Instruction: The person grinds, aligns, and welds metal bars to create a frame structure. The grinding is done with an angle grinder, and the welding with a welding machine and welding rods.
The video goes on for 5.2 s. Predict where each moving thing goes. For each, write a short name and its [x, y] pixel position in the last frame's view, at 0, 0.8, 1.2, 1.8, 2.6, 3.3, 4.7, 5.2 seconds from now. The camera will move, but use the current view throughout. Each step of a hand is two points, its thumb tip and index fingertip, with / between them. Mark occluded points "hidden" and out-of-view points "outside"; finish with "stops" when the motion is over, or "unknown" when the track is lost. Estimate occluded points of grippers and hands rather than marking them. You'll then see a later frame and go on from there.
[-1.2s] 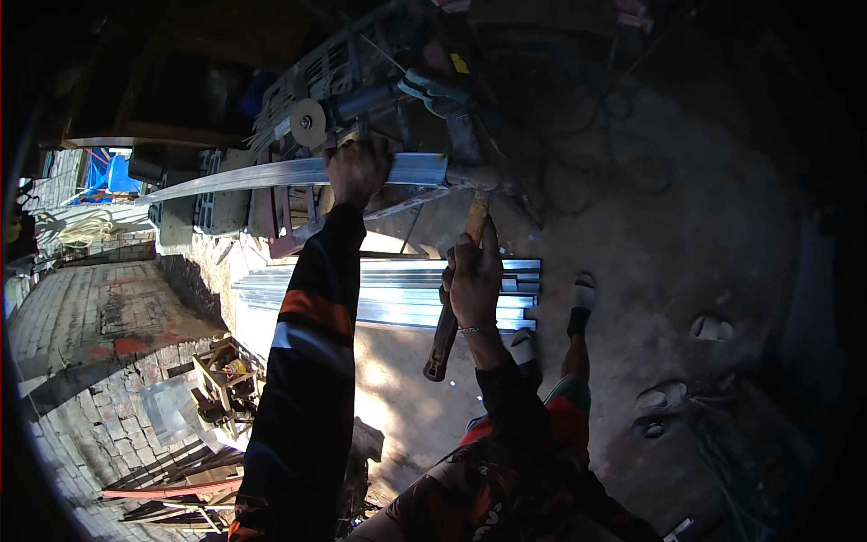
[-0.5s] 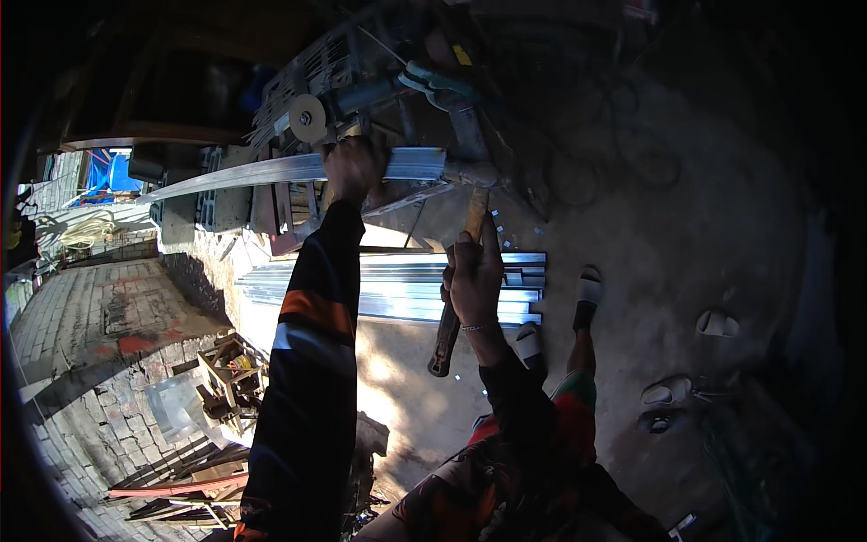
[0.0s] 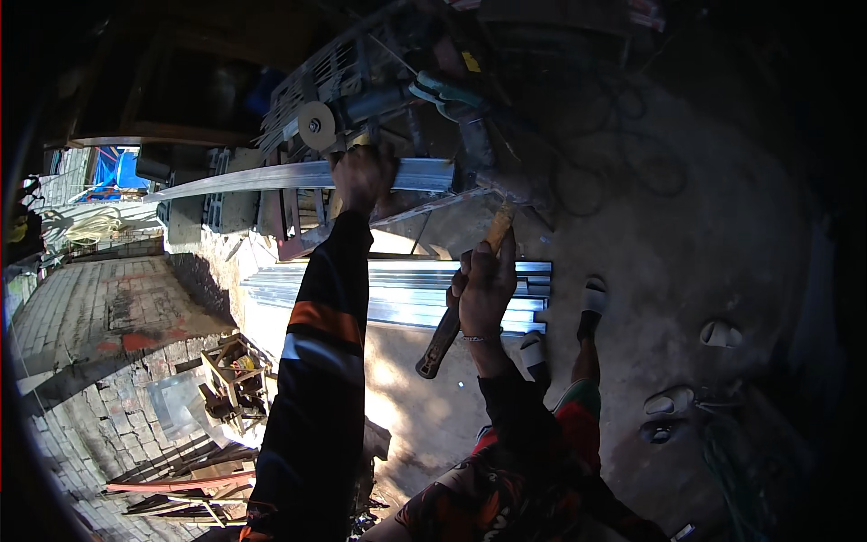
long galvanized rectangular metal bar: [306, 175] [301, 177] [299, 176] [290, 178] [296, 188] stops
wooden-handled hammer: [477, 268] [473, 262] [472, 275] [497, 290] [599, 301] [568, 308] [427, 19] [413, 4]
left hand: [389, 146]/[374, 161] [386, 150]/[371, 162] [386, 146]/[370, 159] [387, 155]/[379, 155] [385, 212]/[389, 175] [389, 205]/[394, 184] [399, 207]/[395, 195] [393, 207]/[394, 198]
right hand: [480, 243]/[495, 216] [472, 236]/[486, 207] [473, 251]/[486, 225] [507, 273]/[512, 246] [593, 292]/[590, 277] [564, 297]/[564, 272] [428, 51]/[415, 14] [411, 38]/[410, 7]

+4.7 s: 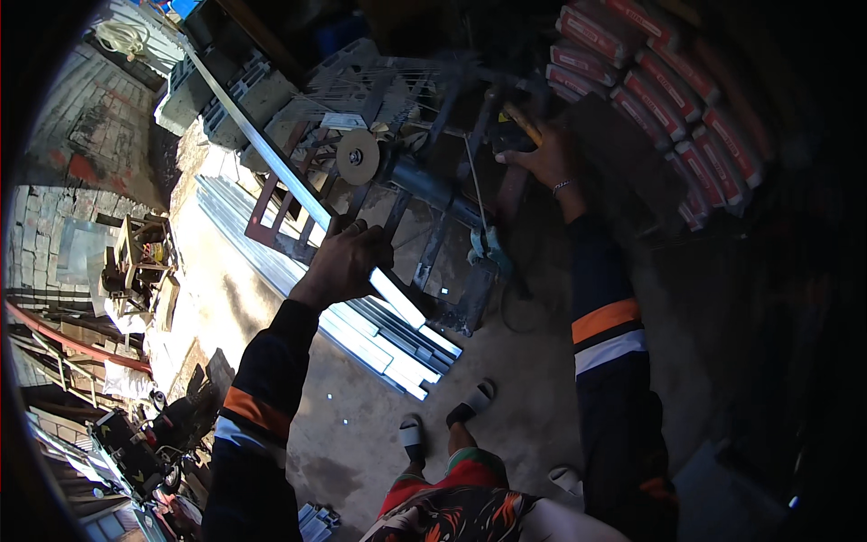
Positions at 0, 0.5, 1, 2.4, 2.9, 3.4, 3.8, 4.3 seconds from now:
wooden-handled hammer: [531, 131] [532, 99] [514, 98] [491, 149] stops
teal electrode holder with welding rod: [489, 253] [489, 253] [489, 253] [468, 243] [581, 352] [454, 457] [430, 451] [422, 435]
left hand: [377, 276]/[381, 266] [373, 275]/[379, 270] [369, 276]/[375, 272] [384, 274]/[387, 255] [383, 270]/[391, 239] [385, 268]/[392, 230] [385, 275]/[400, 235] [385, 270]/[390, 235]
right hand: [504, 152]/[525, 109] [502, 124]/[526, 91] [504, 112]/[516, 84] [487, 251]/[502, 230] [597, 334]/[613, 284] [410, 450]/[488, 429] [390, 440]/[465, 426] [378, 426]/[448, 415]

